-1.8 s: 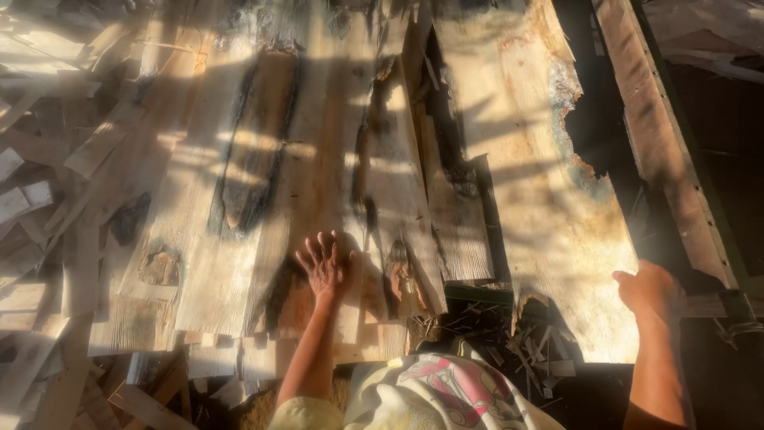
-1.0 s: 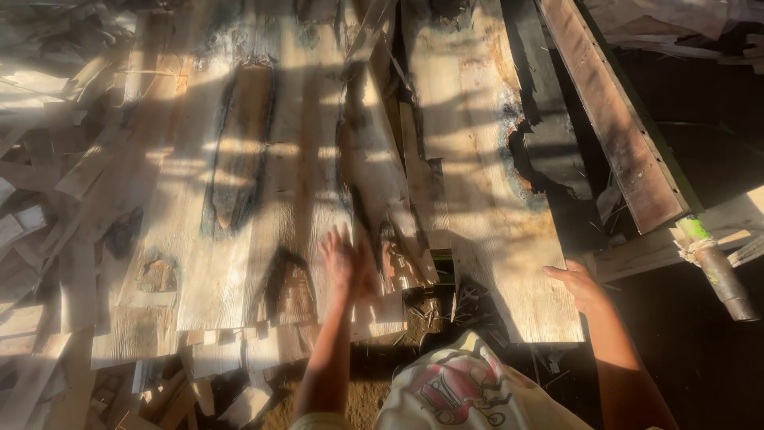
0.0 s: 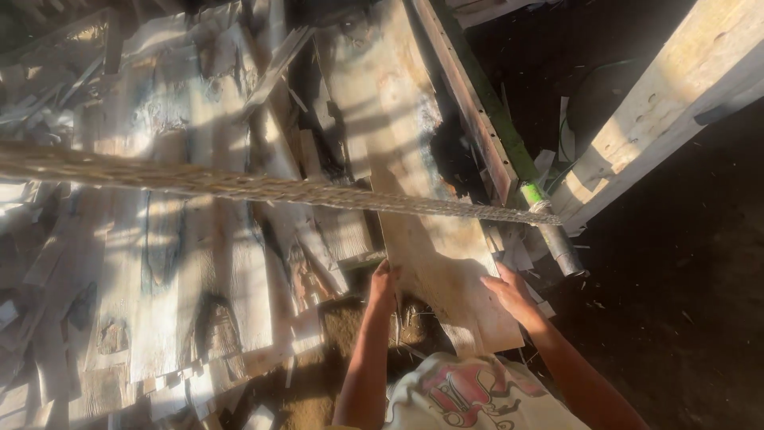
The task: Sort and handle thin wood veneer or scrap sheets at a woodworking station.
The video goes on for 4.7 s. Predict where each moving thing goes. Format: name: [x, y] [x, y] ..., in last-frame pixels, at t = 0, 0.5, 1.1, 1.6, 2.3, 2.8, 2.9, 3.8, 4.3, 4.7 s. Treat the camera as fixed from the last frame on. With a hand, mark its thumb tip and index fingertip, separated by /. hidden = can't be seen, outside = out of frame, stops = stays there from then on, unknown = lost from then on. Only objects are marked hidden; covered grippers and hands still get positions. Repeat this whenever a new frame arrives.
pale wood veneer sheet: [403, 167] [431, 171] [430, 162] [428, 163] [420, 159] [383, 150] [391, 144] [399, 157] [426, 172] [425, 165]
left hand: [402, 266]/[402, 254] [427, 251]/[424, 242] [412, 265]/[425, 245] [443, 272]/[432, 259] [434, 266]/[407, 259] [425, 265]/[409, 265] [424, 265]/[410, 265] [416, 264]/[404, 265] [431, 274]/[424, 287] [440, 263]/[426, 248]
right hand: [482, 275]/[482, 263] [509, 273]/[519, 252] [506, 277]/[512, 263] [513, 284]/[515, 272] [502, 279]/[508, 254] [436, 299]/[432, 279] [436, 299]/[431, 275] [475, 286]/[471, 258] [583, 230]/[548, 234] [533, 254]/[535, 236]

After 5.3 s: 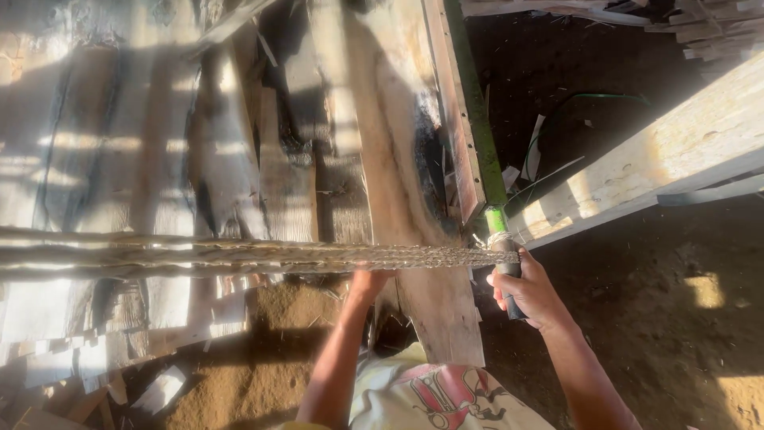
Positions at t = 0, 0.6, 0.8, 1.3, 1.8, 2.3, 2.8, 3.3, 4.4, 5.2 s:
pale wood veneer sheet: [398, 161] [420, 167] [420, 161] [414, 145] [418, 145] [416, 148] [394, 155] [378, 150] stops
green cutter blade lever with handle: [468, 119] [470, 117] [469, 122] [465, 123] [460, 137] [457, 152] [477, 134] [454, 113] stops
long veneer offcut with dark bark tip: hidden hidden hidden hidden hidden hidden hidden hidden [503, 145] [494, 63]
short pointed veneer offcut: hidden hidden hidden hidden hidden hidden [451, 283] [435, 300] [504, 263] [599, 218]
left hand: [395, 267]/[392, 260] [402, 266]/[403, 248] [409, 260]/[403, 247] [408, 218]/[400, 205] [410, 206]/[394, 193] [413, 203]/[406, 195] [385, 237]/[377, 224] [407, 251]/[383, 217] [407, 240]/[374, 211] [511, 105]/[491, 126]
right hand: [491, 278]/[492, 255] [495, 280]/[497, 252] [492, 278]/[497, 258] [496, 281]/[500, 256] [480, 286]/[491, 264] [470, 294]/[482, 277] [484, 286]/[490, 268] [426, 292]/[426, 290] [493, 283]/[504, 250] [559, 282]/[594, 225]

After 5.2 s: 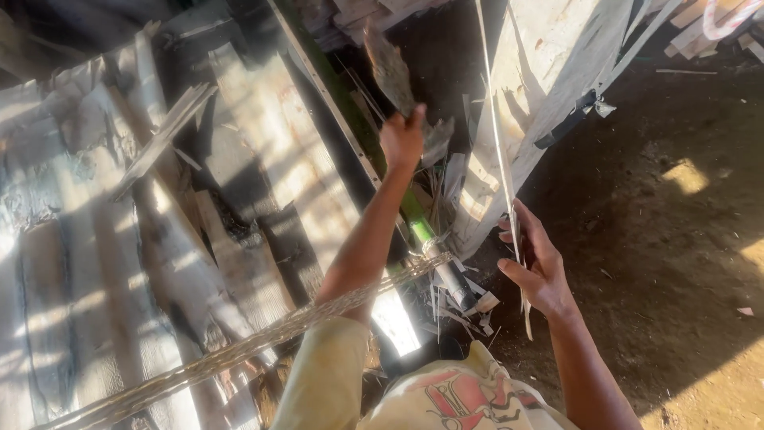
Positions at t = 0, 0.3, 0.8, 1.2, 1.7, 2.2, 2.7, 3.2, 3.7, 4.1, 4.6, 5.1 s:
pale wood veneer sheet: [310, 185] [310, 185] [310, 185] [310, 185] [310, 185] [317, 167] [296, 146] [325, 175] [337, 178] [346, 173] [358, 153] [357, 142]
green cutter blade lever with handle: [346, 119] [346, 119] [346, 119] [346, 119] [346, 119] [346, 119] [346, 119] [346, 119] [347, 136] [340, 135] [342, 140] [342, 141]
long veneer offcut with dark bark tip: [394, 78] [272, 49] [183, 247] [173, 254] stops
short pointed veneer offcut: [506, 197] [483, 178] [354, 171] [297, 233] [130, 273] stops
left hand: [422, 110]/[414, 132] [217, 24]/[233, 12] [156, 292]/[185, 283] [292, 236]/[309, 222] [263, 259]/[254, 257] [372, 225]/[357, 212] [327, 207]/[324, 195] [344, 258]/[349, 250] [345, 268]/[349, 254] [375, 283]/[356, 266] [389, 250]/[373, 226] [379, 220]/[367, 199]
right hand: [502, 263]/[514, 201] [478, 252]/[495, 194] [379, 221]/[370, 166] [347, 263]/[313, 214] [505, 202]/[508, 192] [396, 296]/[399, 293] [361, 297]/[360, 280] [478, 252]/[461, 252] [434, 280]/[432, 256] [430, 278]/[428, 249] [433, 283]/[434, 254] [430, 281]/[434, 251]

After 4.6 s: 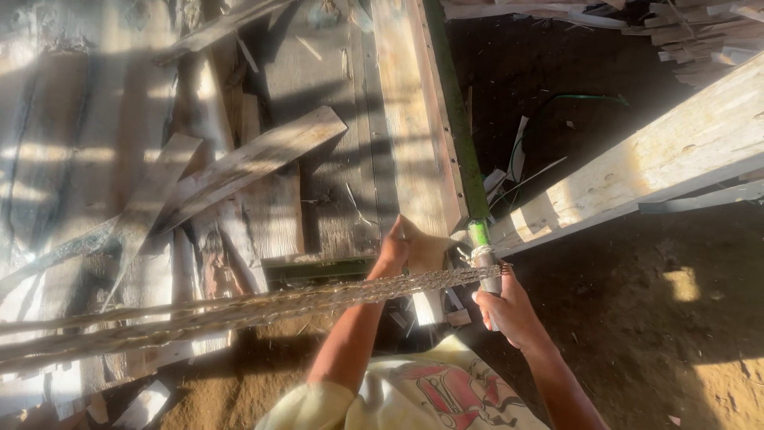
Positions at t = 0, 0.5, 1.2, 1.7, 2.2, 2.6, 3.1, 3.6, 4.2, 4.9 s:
pale wood veneer sheet: [412, 137] [415, 125] [410, 141] [403, 150] [405, 153] [396, 150] [359, 138] [382, 165] [303, 263] [229, 286]
green cutter blade lever with handle: [451, 125] [452, 128] [439, 144] [430, 154] [440, 154] [453, 141] stops
left hand: [411, 243]/[402, 215] [411, 211]/[404, 186] [413, 200]/[402, 179] [415, 203]/[399, 182] [403, 206]/[391, 183] [392, 211]/[381, 206] [343, 251]/[341, 233] [266, 403]/[264, 376] [195, 385]/[212, 380] [273, 307]/[278, 300]
right hand: [477, 295]/[481, 266] [473, 292]/[480, 263] [459, 292]/[472, 267] [452, 287]/[468, 265] [459, 290]/[470, 268] [463, 285]/[474, 267] [414, 291]/[408, 287] [356, 221]/[352, 231] [378, 193]/[391, 186] [400, 212]/[403, 212]

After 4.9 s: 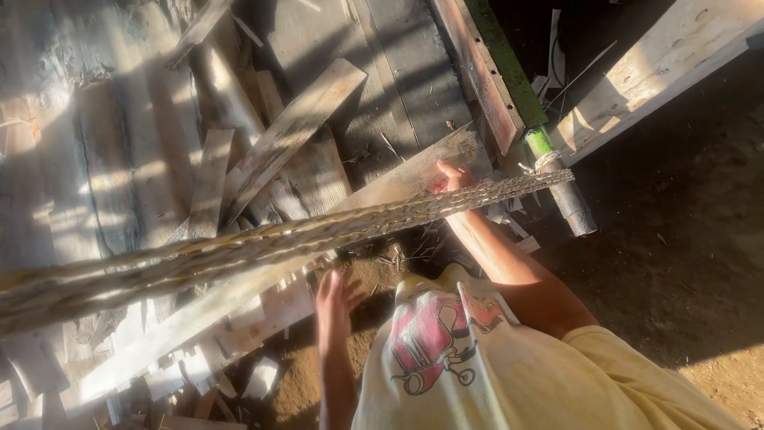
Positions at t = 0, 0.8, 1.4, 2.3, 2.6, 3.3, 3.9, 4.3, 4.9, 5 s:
pale wood veneer sheet: [292, 257] [274, 199] [279, 183] [382, 118] [387, 127] [399, 111] [396, 109] [366, 101] [361, 253] [345, 259]
green cutter blade lever with handle: [495, 72] [508, 75] [479, 84] [480, 50] [482, 46] [481, 47] [484, 47] [506, 99] stops
left hand: [333, 273]/[335, 266] [372, 173]/[370, 169] [371, 161]/[368, 156] [395, 205]/[399, 199] [402, 201]/[396, 194] [432, 210]/[403, 200] [394, 192]/[391, 190] [352, 181]/[358, 179] [320, 353]/[333, 356] [326, 347]/[339, 354]
right hand: [439, 161]/[442, 161] [538, 217]/[545, 193] [515, 235]/[524, 214] [522, 217]/[532, 201] [523, 217]/[534, 200] [520, 215]/[531, 198] [521, 213]/[530, 193] [558, 196]/[527, 200] [420, 153]/[427, 153] [410, 164]/[417, 160]

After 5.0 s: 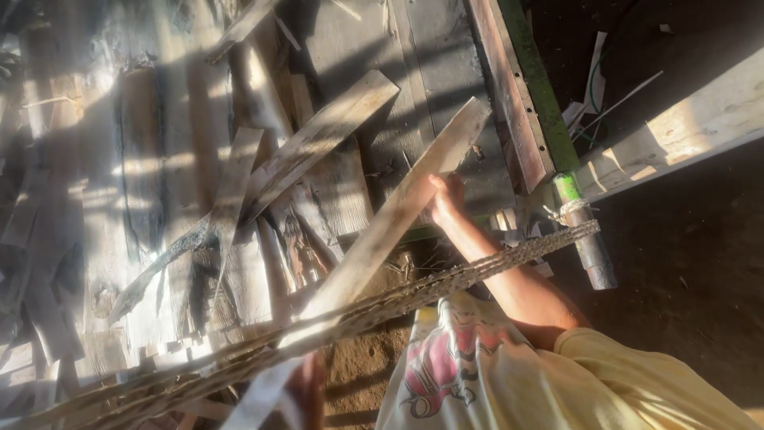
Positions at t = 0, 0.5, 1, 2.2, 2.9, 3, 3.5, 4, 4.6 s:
pale wood veneer sheet: [358, 263] [290, 283] [304, 274] [310, 234] [424, 137] [423, 138] [299, 145] [306, 189] [308, 177]
green cutter blade lever with handle: [525, 96] [525, 96] [525, 96] [525, 96] [525, 96] [525, 96] [525, 96] [513, 83] [497, 100]
left hand: [332, 347]/[344, 355] [285, 286]/[285, 269] [288, 279]/[283, 259] [277, 241]/[284, 231] [447, 203]/[444, 201] [447, 201]/[450, 196] [367, 175]/[367, 172] [393, 161]/[395, 164] [404, 150]/[406, 151]
right hand: [432, 173]/[440, 170] [448, 186]/[457, 187] [460, 190]/[462, 185] [461, 243]/[472, 221] [480, 243]/[480, 242] [482, 242]/[480, 241] [525, 221]/[522, 210] [541, 236]/[551, 200] [519, 249]/[533, 221]

